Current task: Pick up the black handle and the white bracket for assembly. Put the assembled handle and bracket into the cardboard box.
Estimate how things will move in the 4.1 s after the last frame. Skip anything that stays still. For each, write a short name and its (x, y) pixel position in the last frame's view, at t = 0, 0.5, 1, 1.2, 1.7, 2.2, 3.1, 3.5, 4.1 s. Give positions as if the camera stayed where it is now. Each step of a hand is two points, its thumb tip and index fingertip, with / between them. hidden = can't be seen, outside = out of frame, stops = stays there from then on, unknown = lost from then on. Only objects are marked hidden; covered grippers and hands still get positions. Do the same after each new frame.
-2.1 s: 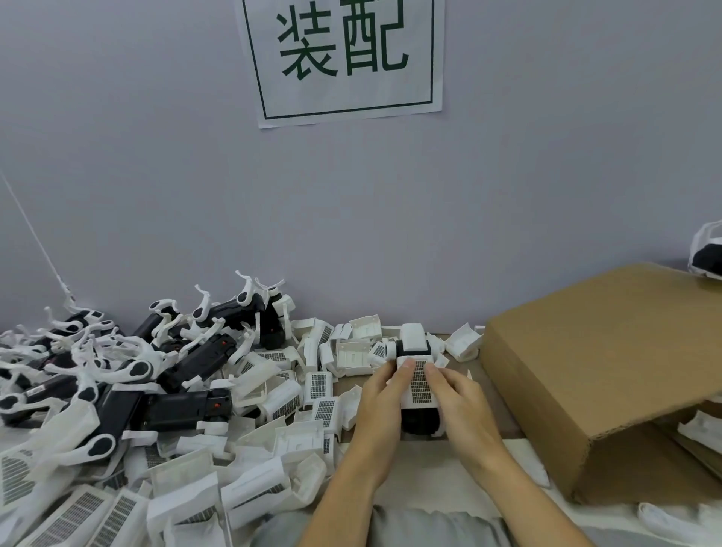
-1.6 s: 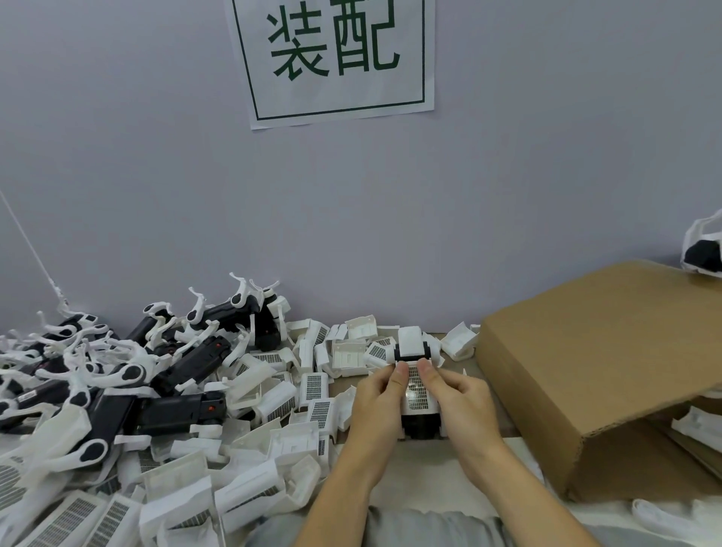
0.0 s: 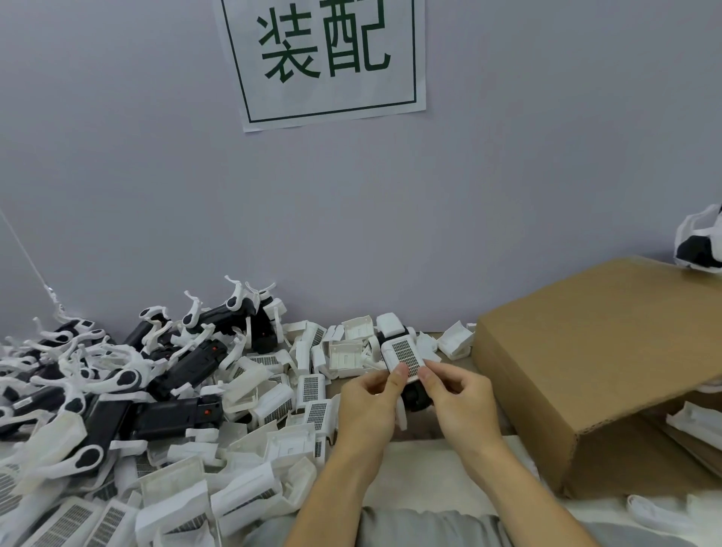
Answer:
black handle body with white legs and cover: (403, 363) (406, 356) (418, 368) (418, 371) (404, 374) (426, 375) hidden hidden hidden
black handle body with white legs: (221, 317) (221, 317) (221, 317) (221, 317) (221, 317) (221, 317) (221, 317) (216, 316) (337, 303)
left hand: (405, 362)/(415, 374) (382, 348)/(407, 356) (377, 351)/(375, 336) (384, 359)/(379, 339) (365, 363)/(364, 364) (370, 368)/(386, 371) (379, 392)/(392, 385) unknown
right hand: (418, 369)/(416, 362) (391, 380)/(410, 341) (444, 360)/(431, 352) (441, 363)/(425, 356) (409, 384)/(410, 372) (423, 373)/(438, 396) (285, 303)/(285, 293) (250, 313)/(237, 304) (369, 294)/(363, 309)

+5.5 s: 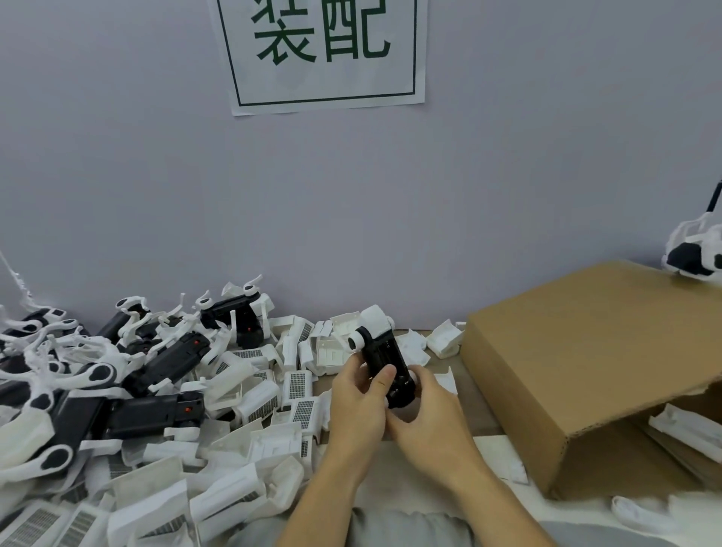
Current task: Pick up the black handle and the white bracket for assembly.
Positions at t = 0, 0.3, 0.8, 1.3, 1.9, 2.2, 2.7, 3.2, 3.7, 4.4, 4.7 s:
black handle body with white legs: (385, 361) (406, 371) (422, 383) (361, 364) (358, 368) (370, 370) (379, 374) stops
left hand: (390, 370)/(390, 354) (394, 395)/(417, 372) (398, 410)/(432, 385) (356, 352)/(367, 351) (350, 350)/(370, 352) (355, 359)/(390, 357) (382, 360)/(395, 358) stops
right hand: (377, 404)/(387, 376) (393, 379)/(420, 340) (403, 369)/(428, 348) (421, 363)/(421, 345) (420, 373)/(410, 365) (383, 384)/(382, 372) (382, 404)/(369, 382) (387, 406)/(373, 376) (382, 405)/(367, 377) (389, 407)/(373, 380) (382, 405)/(368, 381)

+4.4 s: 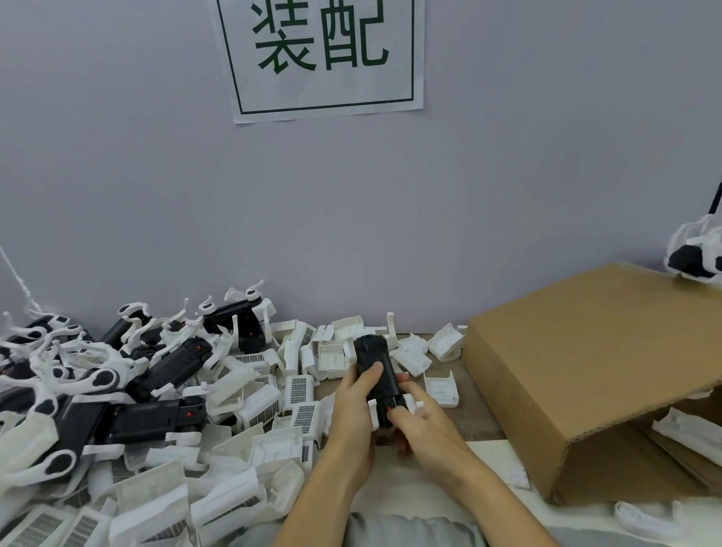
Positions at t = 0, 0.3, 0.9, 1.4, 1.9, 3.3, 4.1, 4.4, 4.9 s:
white bracket cover with grille: (442, 390) (442, 390) (442, 390) (442, 390) (442, 390) (451, 385) (428, 380) (414, 378) (432, 371)
left hand: (384, 364)/(395, 358) (382, 364)/(395, 358) (381, 364)/(391, 357) (382, 364)/(395, 359) (383, 367)/(393, 359) (371, 371)/(380, 366) (389, 362)/(397, 366) (391, 360)/(395, 363) (394, 356)/(399, 355)
right hand: (389, 411)/(373, 384) (383, 410)/(368, 386) (387, 411)/(374, 382) (383, 413)/(368, 381) (387, 419)/(369, 385) (449, 373)/(448, 358) (417, 370)/(411, 360) (401, 385)/(403, 365) (408, 366)/(430, 357)

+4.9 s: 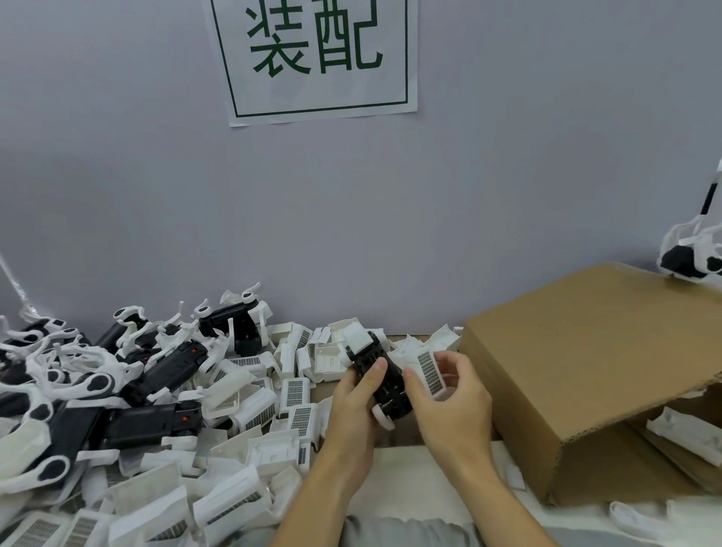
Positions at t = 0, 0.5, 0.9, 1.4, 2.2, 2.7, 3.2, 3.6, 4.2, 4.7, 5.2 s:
black handle body with white legs: (379, 377) (397, 373) (398, 374) (397, 374) (403, 397) (415, 388) (400, 378) (398, 371) (406, 361) (410, 370) (403, 376)
white bracket cover with grille: (428, 373) (412, 378) (412, 378) (407, 382) (404, 396) (415, 385) (399, 372) (397, 367) (406, 356) (418, 355) (412, 360)
left hand: (390, 358)/(395, 357) (408, 377)/(420, 362) (404, 371)/(415, 360) (394, 367)/(412, 359) (394, 364)/(411, 385) (414, 380)/(425, 382) (393, 371)/(409, 375) (397, 381)/(406, 374) (387, 355)/(407, 354) (354, 351)/(347, 339) (366, 363)/(365, 347)
right hand: (405, 368)/(426, 358) (393, 376)/(416, 369) (392, 374)/(416, 371) (383, 383)/(407, 373) (406, 365)/(388, 394) (424, 356)/(399, 372) (401, 371)/(390, 370) (404, 378)/(399, 360) (384, 385)/(397, 359) (433, 359)/(409, 369) (425, 362)/(399, 375)

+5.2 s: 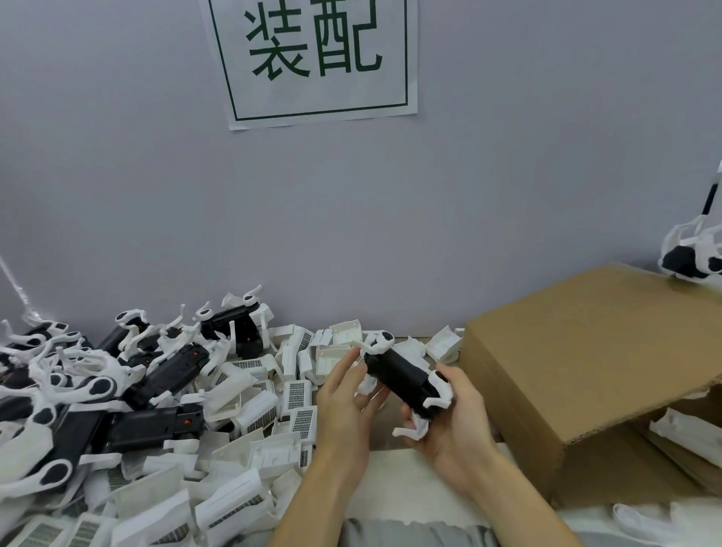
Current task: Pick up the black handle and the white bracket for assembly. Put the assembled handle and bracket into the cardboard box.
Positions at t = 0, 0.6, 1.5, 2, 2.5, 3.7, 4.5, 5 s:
black handle body with white legs: (404, 378) (395, 382) (383, 375) (405, 383) (429, 382) hidden hidden hidden
white bracket cover with grille: (413, 362) (389, 381) (385, 372) (412, 364) hidden hidden hidden hidden
black handle body with white legs: (228, 320) (228, 320) (228, 320) (228, 320) (228, 320) (228, 320) (331, 365) (423, 404)
left hand: (367, 365)/(366, 349) (378, 358)/(377, 360) (369, 362)/(361, 372) (403, 376)/(382, 352) (413, 371)/(393, 351) unknown
right hand: (426, 364)/(400, 376) (389, 410)/(388, 365) (374, 408)/(393, 356) (417, 370)/(411, 389) (435, 382)/(439, 402) unknown

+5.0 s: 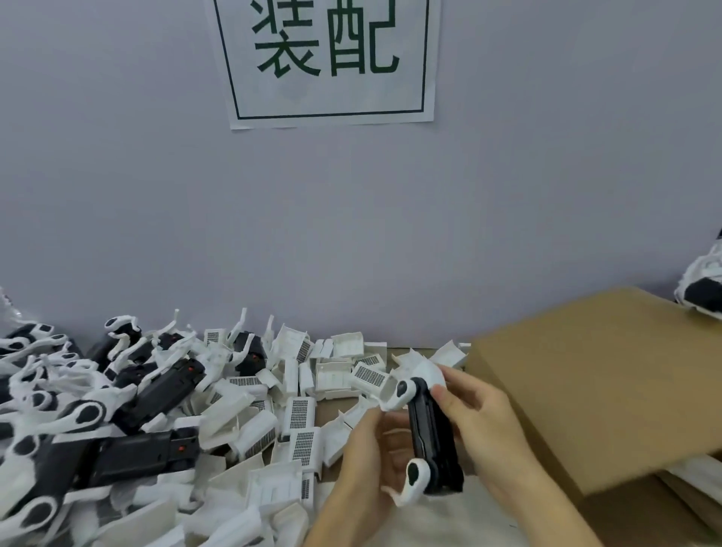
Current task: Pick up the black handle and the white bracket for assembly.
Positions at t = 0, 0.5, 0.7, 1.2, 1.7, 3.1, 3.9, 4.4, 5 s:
black handle body with white legs: (430, 435) (411, 442) (394, 465) (370, 461) (383, 452) (388, 443) (392, 435) (429, 451) (345, 444)
left hand: (394, 405)/(424, 431) (403, 415)/(416, 420) (389, 443)/(403, 439) (358, 440)/(375, 439) (374, 436)/(391, 435) (389, 432)/(398, 428) (397, 456)/(411, 430) (403, 478)/(442, 461) (344, 411)/(367, 420)
right hand: (431, 386)/(423, 368) (420, 402)/(413, 383) (406, 430)/(397, 406) (387, 488)/(382, 459) (369, 525)/(380, 439) (366, 496)/(372, 473) (396, 472)/(396, 402) (402, 440)/(421, 426) (411, 439)/(393, 434)

